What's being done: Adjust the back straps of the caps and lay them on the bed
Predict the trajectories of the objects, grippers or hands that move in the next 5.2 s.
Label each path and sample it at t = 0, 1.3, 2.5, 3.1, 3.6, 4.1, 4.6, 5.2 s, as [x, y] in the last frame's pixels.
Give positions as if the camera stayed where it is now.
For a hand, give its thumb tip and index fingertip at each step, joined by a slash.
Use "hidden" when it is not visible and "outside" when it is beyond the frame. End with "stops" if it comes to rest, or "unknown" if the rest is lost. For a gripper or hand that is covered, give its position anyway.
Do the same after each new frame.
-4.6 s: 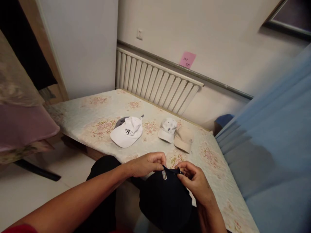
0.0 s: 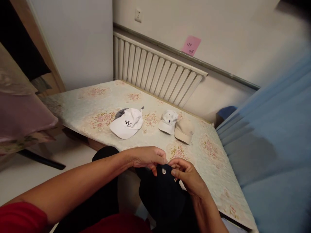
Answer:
dark navy baseball cap: [163, 194] [182, 149] [168, 148] [182, 165] [178, 161] stops
left hand: [168, 164]/[164, 164] [177, 152]/[179, 153] [158, 157]/[155, 155] [163, 154]/[162, 151] [162, 157]/[162, 153] [163, 154]/[161, 151] [164, 152]/[161, 154] [163, 151]/[160, 153]
right hand: [170, 172]/[169, 166] [167, 151]/[164, 152] [168, 145]/[166, 146] [175, 148]/[178, 154] [169, 151]/[173, 152] [165, 155]/[167, 152] stops

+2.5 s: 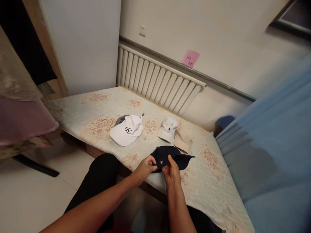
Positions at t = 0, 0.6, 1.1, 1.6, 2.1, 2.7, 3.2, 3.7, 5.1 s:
dark navy baseball cap: [169, 158] [183, 177] [178, 172] stops
left hand: [158, 167]/[155, 164] [164, 163]/[162, 160] [162, 167]/[162, 163] [163, 164]/[162, 161] [164, 161]/[161, 163] [163, 161]/[160, 163] [163, 161]/[160, 163] [162, 161]/[159, 164] [163, 163]/[159, 166]
right hand: [168, 155]/[167, 155] [176, 158]/[179, 165] [170, 160]/[173, 162] [165, 165]/[167, 162] [166, 165]/[167, 163] [165, 166]/[167, 163] [165, 165]/[169, 167] [165, 166]/[170, 172] [163, 167]/[165, 165]

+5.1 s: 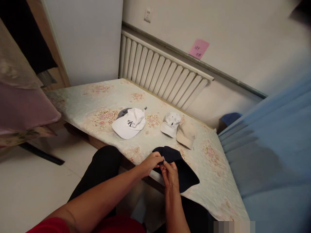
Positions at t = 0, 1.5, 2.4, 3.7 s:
left hand: [165, 157]/[161, 160] [163, 157]/[160, 159] [158, 158]/[157, 160] [164, 155]/[167, 151]
right hand: [164, 161]/[167, 159] [164, 160]/[166, 162] [167, 156]/[170, 164] [171, 152]/[170, 156]

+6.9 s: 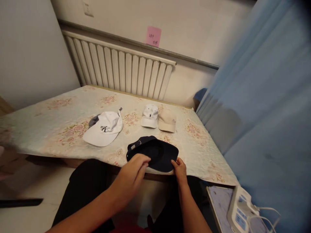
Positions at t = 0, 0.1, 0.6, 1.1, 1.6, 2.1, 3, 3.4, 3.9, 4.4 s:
dark navy baseball cap: [155, 154] [153, 154] [146, 148] [147, 149] [150, 149] [151, 147] [149, 146] [142, 142] stops
left hand: [146, 163]/[149, 157] [144, 161]/[149, 156] [148, 152]/[148, 146] [150, 153]/[148, 146] [149, 154]/[147, 146] [144, 154]/[142, 145] [144, 160]/[142, 150] [145, 162]/[145, 152] [143, 162]/[144, 153] [140, 163]/[143, 155]
right hand: [172, 160]/[173, 161] [172, 160]/[172, 160] [167, 145]/[168, 146] [153, 156]/[154, 155] [151, 157]/[152, 155] [153, 154]/[154, 153] [151, 152]/[153, 152] [149, 149]/[150, 153] [151, 151]/[150, 154] [148, 153]/[149, 157]

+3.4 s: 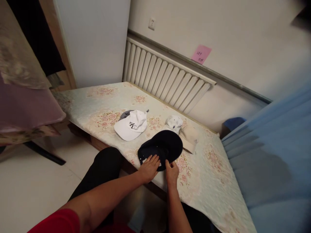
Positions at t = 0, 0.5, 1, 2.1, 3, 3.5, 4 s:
left hand: [159, 171]/[161, 161] [158, 170]/[160, 161] [154, 170]/[158, 163] [156, 147]/[149, 142] [146, 147]/[144, 146] [147, 145]/[147, 144] [149, 144]/[150, 143]
right hand: [167, 160]/[166, 165] [168, 162]/[165, 165] [164, 164]/[163, 168] [165, 164]/[166, 171] [165, 163]/[167, 171] [165, 161]/[167, 169] [167, 152]/[168, 156]

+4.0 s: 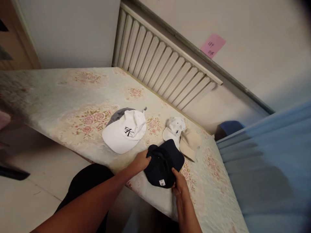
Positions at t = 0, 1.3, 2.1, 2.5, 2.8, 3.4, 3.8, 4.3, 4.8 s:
dark navy baseball cap: [164, 163] [173, 157] [168, 155] [168, 158] [169, 159] [167, 161] [167, 161] stops
left hand: [150, 157]/[151, 154] [149, 158]/[151, 157] [151, 160]/[150, 158] [150, 163]/[151, 159] [149, 163]/[151, 160] [148, 166]/[148, 162] [148, 173]/[147, 165] [145, 174]/[145, 168] [144, 176]/[146, 172]
right hand: [173, 167]/[173, 171] [183, 163]/[183, 160] [166, 183]/[162, 174] [160, 189]/[156, 179] [159, 195]/[156, 181] [156, 199]/[154, 181] [157, 198]/[154, 182] [159, 195]/[161, 184] [160, 195]/[161, 184]

